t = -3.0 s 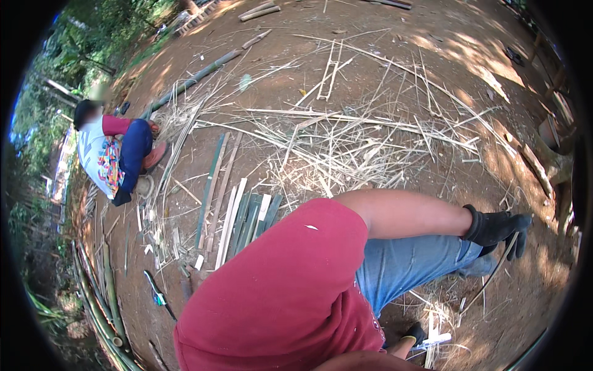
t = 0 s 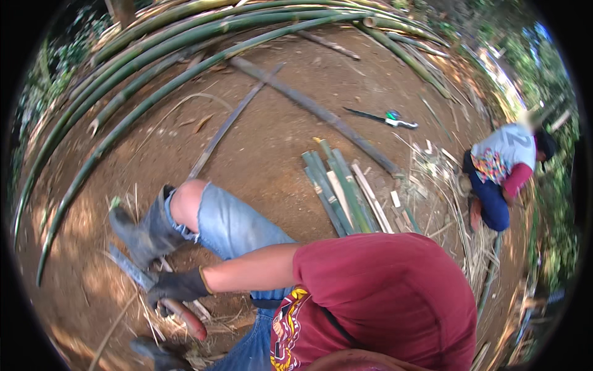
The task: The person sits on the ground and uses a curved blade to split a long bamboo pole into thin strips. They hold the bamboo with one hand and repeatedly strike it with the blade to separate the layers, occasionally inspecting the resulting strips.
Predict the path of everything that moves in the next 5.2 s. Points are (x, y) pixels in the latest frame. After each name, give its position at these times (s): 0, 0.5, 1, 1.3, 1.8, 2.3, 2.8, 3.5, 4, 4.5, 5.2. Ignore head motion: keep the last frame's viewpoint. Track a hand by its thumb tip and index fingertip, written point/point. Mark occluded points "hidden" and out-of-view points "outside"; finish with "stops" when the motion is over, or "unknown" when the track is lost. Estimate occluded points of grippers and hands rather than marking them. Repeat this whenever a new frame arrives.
long bamboo strip: hidden (145, 370) (140, 370) outside (145, 361) (146, 367) outside outside outside stops
machete with reddish wooden handle: (154, 289) (151, 289) outside (135, 355) (141, 297) (147, 277) (151, 281) (140, 311) (129, 263) (150, 325) (152, 318)
right hand: (155, 301)/(159, 305) (146, 273)/(156, 290) outside (160, 350)/(148, 343) (151, 294)/(153, 288) (151, 274)/(157, 274) (154, 290)/(157, 284) (152, 304)/(151, 303) (124, 263)/(127, 264) (162, 318)/(158, 314) (167, 309)/(167, 308)

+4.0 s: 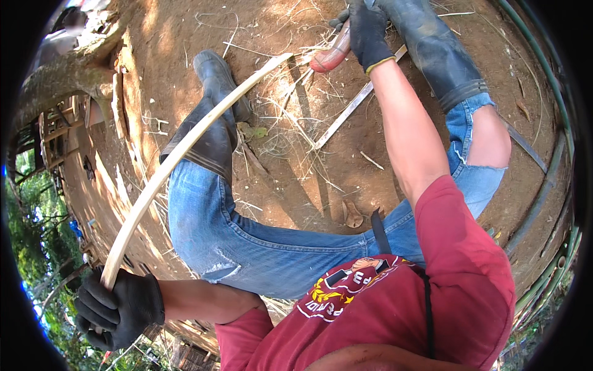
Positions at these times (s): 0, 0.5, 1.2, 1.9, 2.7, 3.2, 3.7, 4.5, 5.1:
machete with reddish wooden handle: (352, 20) (268, 86) (278, 83) (311, 71) (367, 65) stops
left hand: (84, 329)/(101, 332) (87, 338)/(102, 338) (83, 330)/(97, 331) (85, 329)/(98, 329) (83, 321)/(91, 318) (84, 324)/(90, 320) (82, 320)/(89, 314) (83, 322)/(87, 315) (92, 337)/(94, 331)
right hand: (336, 9)/(333, 14) (282, 93)/(283, 83) (298, 93)/(297, 90) (320, 75)/(318, 76) (297, 62)/(297, 42) (294, 45)/(297, 42) (276, 65)/(278, 56) (271, 72)/(272, 58) (277, 70)/(274, 51)

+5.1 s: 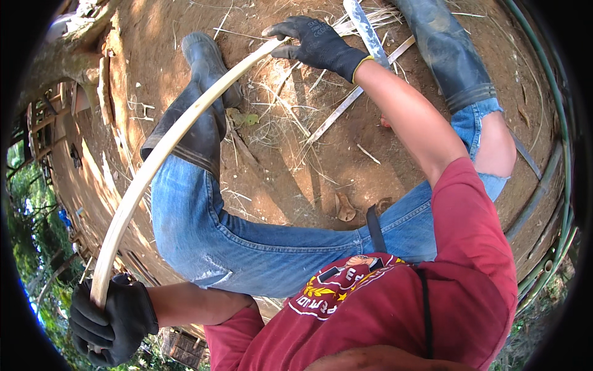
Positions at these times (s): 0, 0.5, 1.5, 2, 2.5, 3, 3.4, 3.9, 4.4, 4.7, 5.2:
long bamboo strip: (161, 152) (163, 147) (161, 151) (165, 149) (162, 156) (159, 158) (164, 156) (161, 154) (165, 170) (150, 199) (125, 214)
left hand: (87, 352)/(88, 347) (83, 342)/(85, 336) (84, 344)/(88, 339) (88, 349)/(94, 344) (86, 349)/(102, 349) (88, 347)/(95, 343) (90, 349)/(94, 343) (88, 348)/(90, 339) (99, 368)/(121, 368) outside unknown
right hand: (273, 53)/(271, 32) (293, 36)/(303, 25) (292, 36)/(292, 28) outside (297, 36)/(299, 30) (289, 46)/(291, 30) (313, 16)/(321, 14) (278, 52)/(286, 45) (291, 26)/(291, 14) (182, 171)/(163, 124) (258, 50)/(248, 38)

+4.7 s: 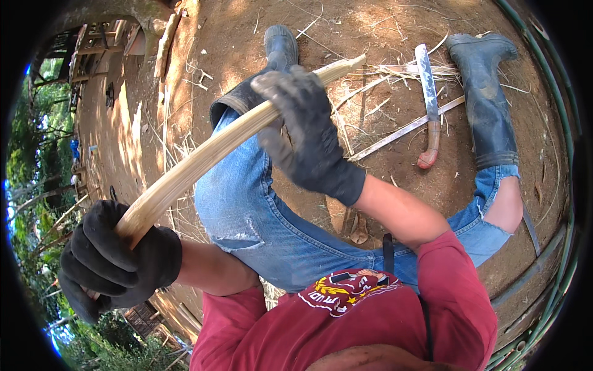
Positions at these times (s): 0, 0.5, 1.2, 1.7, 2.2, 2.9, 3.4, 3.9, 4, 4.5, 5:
long bamboo strip: (222, 144) (188, 147) (192, 143) (214, 134) (205, 133) (191, 163) (197, 149) (132, 245) (135, 256) (136, 298) (126, 299)
left hand: (73, 302)/(104, 312) (64, 271)/(34, 249) (51, 285)/(19, 210) unknown
right hand: (265, 132)/(259, 87) (342, 64)/(336, 51) (278, 98)/(285, 76) (111, 331)/(52, 257) (354, 44)/(348, 44) (392, 30)/(381, 23) (311, 78)/(321, 68) (512, 66)/(486, 26) (341, 39)/(339, 3) (170, 97)/(192, 78) (105, 264)/(112, 215)

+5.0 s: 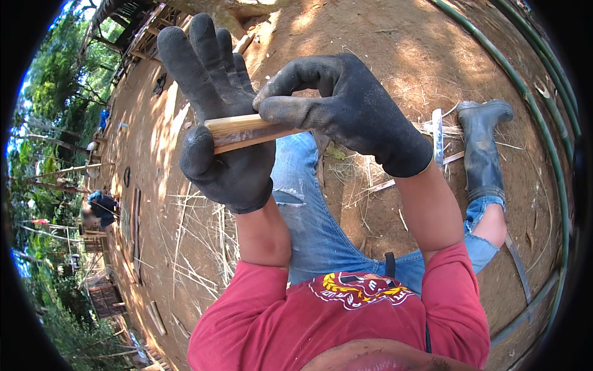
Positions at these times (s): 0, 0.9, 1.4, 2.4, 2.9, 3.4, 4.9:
long bamboo strip: (276, 127) (337, 114) (313, 121) (309, 119) (315, 122) stops
left hand: (182, 139)/(164, 37) (168, 142)/(216, 140) (162, 139)/(196, 152) (158, 138)/(187, 134) (173, 142)/(202, 162) (174, 146)/(204, 164) (169, 139)/(201, 155)
right hand: (266, 111)/(267, 103) (273, 161)/(279, 111) (358, 115)/(356, 107) (349, 118)/(353, 115) (353, 118)/(352, 110) (472, 94)/(458, 85) (389, 101)/(387, 97)

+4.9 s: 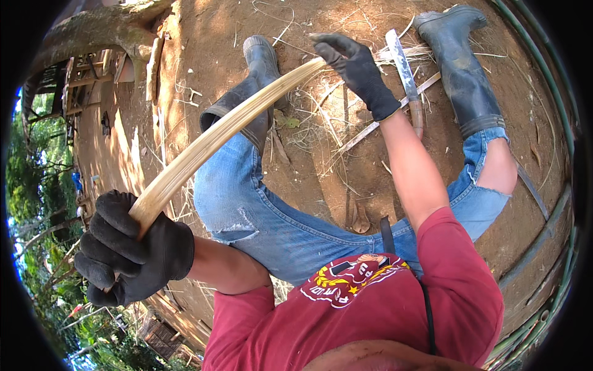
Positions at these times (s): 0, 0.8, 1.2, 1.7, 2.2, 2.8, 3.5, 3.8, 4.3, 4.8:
long bamboo strip: (208, 142) (228, 129) (225, 132) (230, 132) (234, 129) (232, 117) (221, 122) (216, 117) (218, 109) (217, 108)
left hand: (84, 288)/(111, 286) (84, 291)/(121, 288) (80, 294)/(120, 290) (85, 303)/(124, 295) (87, 308)/(127, 296) (86, 284)/(104, 275) (84, 265)/(95, 254) (77, 262)/(89, 241) (72, 265)/(83, 234) (68, 263)/(84, 227)
right hand: (321, 45)/(319, 39) (357, 38)/(352, 35) (294, 63)/(291, 61) (320, 56)/(312, 50) (366, 29)/(357, 31) (327, 52)/(333, 45) (354, 50)/(357, 51) (350, 63)/(357, 44) (325, 54)/(326, 47) (322, 59)/(317, 43)

